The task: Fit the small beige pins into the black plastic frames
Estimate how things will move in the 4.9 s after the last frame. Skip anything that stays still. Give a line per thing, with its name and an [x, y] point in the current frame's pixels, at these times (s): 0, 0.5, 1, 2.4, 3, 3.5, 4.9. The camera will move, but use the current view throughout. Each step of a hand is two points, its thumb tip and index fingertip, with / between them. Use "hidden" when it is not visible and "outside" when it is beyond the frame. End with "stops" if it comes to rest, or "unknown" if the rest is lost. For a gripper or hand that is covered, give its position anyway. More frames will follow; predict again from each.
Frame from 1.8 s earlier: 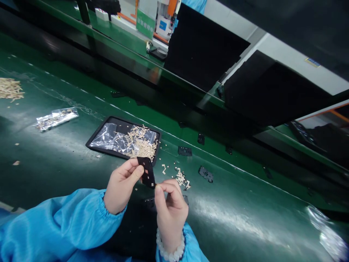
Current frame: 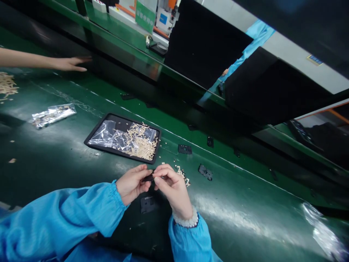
black plastic frame: [149, 177] [147, 176] [148, 179] [209, 133] [229, 149] stops
left hand: [151, 171]/[147, 170] [154, 169]/[145, 171] [153, 167]/[146, 172] [158, 168]/[153, 174] [154, 179]/[163, 177] [136, 181]/[148, 186] [161, 173]/[160, 176]
right hand: [155, 178]/[153, 178] [153, 181]/[150, 181] [150, 182]/[148, 177] [207, 134]/[210, 131] [172, 189]/[171, 167] [165, 164]/[165, 165] [167, 176]/[163, 175]

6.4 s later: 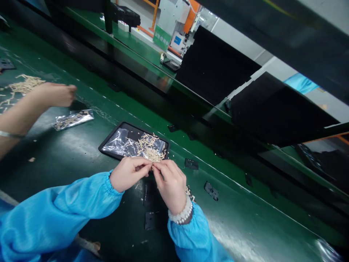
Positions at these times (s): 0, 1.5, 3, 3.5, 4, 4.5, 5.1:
black plastic frame: [173, 128] [173, 128] [163, 181] [159, 183] [161, 185] [161, 186] [159, 189]
small beige pin: [152, 165] hidden [175, 198] [158, 199] [157, 201] [158, 201] [160, 202]
left hand: [150, 166]/[153, 168] [177, 144]/[173, 144] [167, 177]/[165, 167] [164, 179]/[163, 167] [167, 181]/[169, 171] [170, 176]/[164, 171] [160, 176]/[158, 176]
right hand: [156, 167]/[152, 166] [194, 182]/[192, 188] [177, 199]/[174, 207] [160, 199]/[161, 209] [159, 202]/[159, 210] [162, 201]/[160, 210] [165, 206]/[162, 216]

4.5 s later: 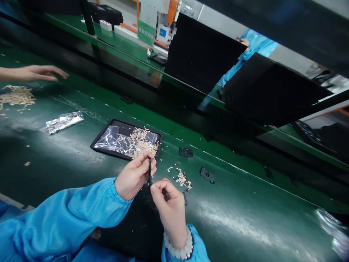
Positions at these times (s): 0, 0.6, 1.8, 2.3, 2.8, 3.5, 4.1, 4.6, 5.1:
black plastic frame: [149, 171] [148, 174] [147, 167] [161, 176] [159, 179] [158, 181] [158, 185] [195, 159] [218, 142]
left hand: [157, 161]/[153, 158] [148, 163]/[147, 164] [151, 155]/[148, 153] [155, 162]/[160, 169] [158, 181]/[159, 179] [155, 180]/[157, 187] [154, 181]/[153, 187] [162, 171]/[166, 164] [179, 159]/[176, 162]
right hand: [153, 186]/[152, 194] [157, 190]/[153, 198] [161, 193]/[154, 187] [165, 177]/[161, 179] [165, 179]/[163, 183] [162, 187]/[161, 191] [158, 192]/[160, 194] [186, 162]/[183, 163] [205, 154]/[203, 152]

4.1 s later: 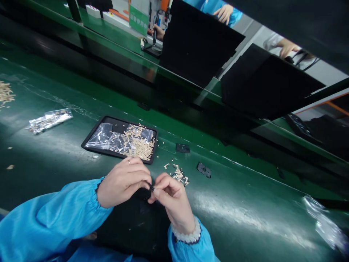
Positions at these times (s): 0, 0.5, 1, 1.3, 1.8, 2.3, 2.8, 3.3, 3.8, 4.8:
black plastic frame: [152, 187] [193, 155] [215, 138] stops
small beige pin: hidden hidden hidden hidden [165, 170] [165, 165] [160, 162] [154, 159] [148, 164] [142, 154]
left hand: [149, 180]/[148, 186] [158, 168]/[163, 161] [175, 155]/[173, 158] [177, 157]/[176, 160] [166, 169]/[160, 173] [165, 164]/[162, 167] [160, 162]/[159, 165] [154, 159]/[152, 161] [144, 166]/[148, 168] [139, 155]/[142, 155]
right hand: [153, 191]/[157, 192] [183, 158]/[180, 159] [202, 150]/[200, 148] [190, 163]/[185, 160] [164, 173]/[164, 175] [181, 154]/[180, 156] [217, 137]/[219, 135] [167, 159]/[164, 158] [152, 168]/[147, 166] [143, 155]/[144, 156]

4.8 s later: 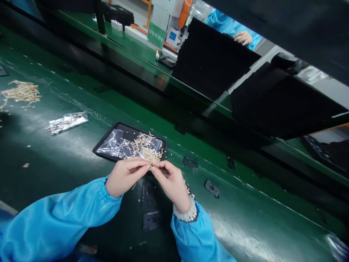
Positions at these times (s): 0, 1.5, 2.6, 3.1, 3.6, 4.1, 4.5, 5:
black plastic frame: [180, 129] [180, 129] [165, 181] [166, 193] [160, 188] stops
small beige pin: [151, 167] [147, 162] [162, 180] [167, 184] [162, 195] [156, 194] stops
left hand: [148, 168]/[151, 167] [147, 164]/[147, 167] [160, 178]/[159, 181] [158, 180]/[160, 160] [151, 176]/[162, 166] [153, 176]/[161, 166] [153, 177]/[161, 166] [156, 178]/[160, 167]
right hand: [153, 168]/[153, 169] [171, 150]/[165, 148] [167, 182]/[164, 181] [170, 186]/[169, 193] [163, 195]/[163, 205] [158, 196]/[156, 204] stops

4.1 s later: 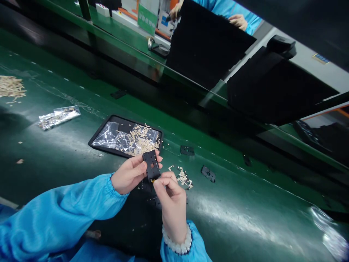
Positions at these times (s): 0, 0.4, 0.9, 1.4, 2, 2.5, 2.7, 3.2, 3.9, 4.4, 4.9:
black plastic frame: [152, 165] [151, 165] [151, 167] [147, 166] [145, 167] [143, 167] [142, 167] [141, 168] [155, 172] [156, 177] [156, 180]
left hand: [149, 163]/[156, 154] [149, 163]/[157, 154] [152, 165]/[156, 154] [154, 161]/[151, 158] [154, 164]/[147, 161] [152, 164]/[145, 161] [152, 163]/[145, 161] [152, 164]/[143, 161] [155, 161]/[158, 158] [153, 172]/[157, 177] [153, 174]/[156, 183]
right hand: [155, 182]/[154, 189] [155, 182]/[154, 190] [155, 183]/[154, 189] [152, 184]/[149, 187] [153, 184]/[151, 191] [155, 184]/[152, 188] [156, 187]/[152, 187] [155, 188]/[150, 185] [162, 176]/[158, 176] [163, 179]/[163, 187] [161, 182]/[163, 193]

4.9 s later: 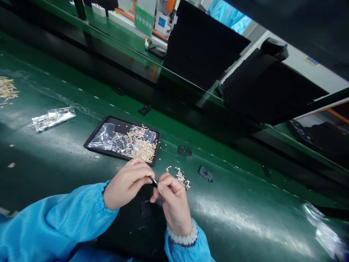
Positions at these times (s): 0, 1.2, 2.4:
black plastic frame: [153, 181] hidden [214, 144]
right hand: [158, 183]/[160, 194] [210, 139]/[207, 136] [163, 179]/[162, 184]

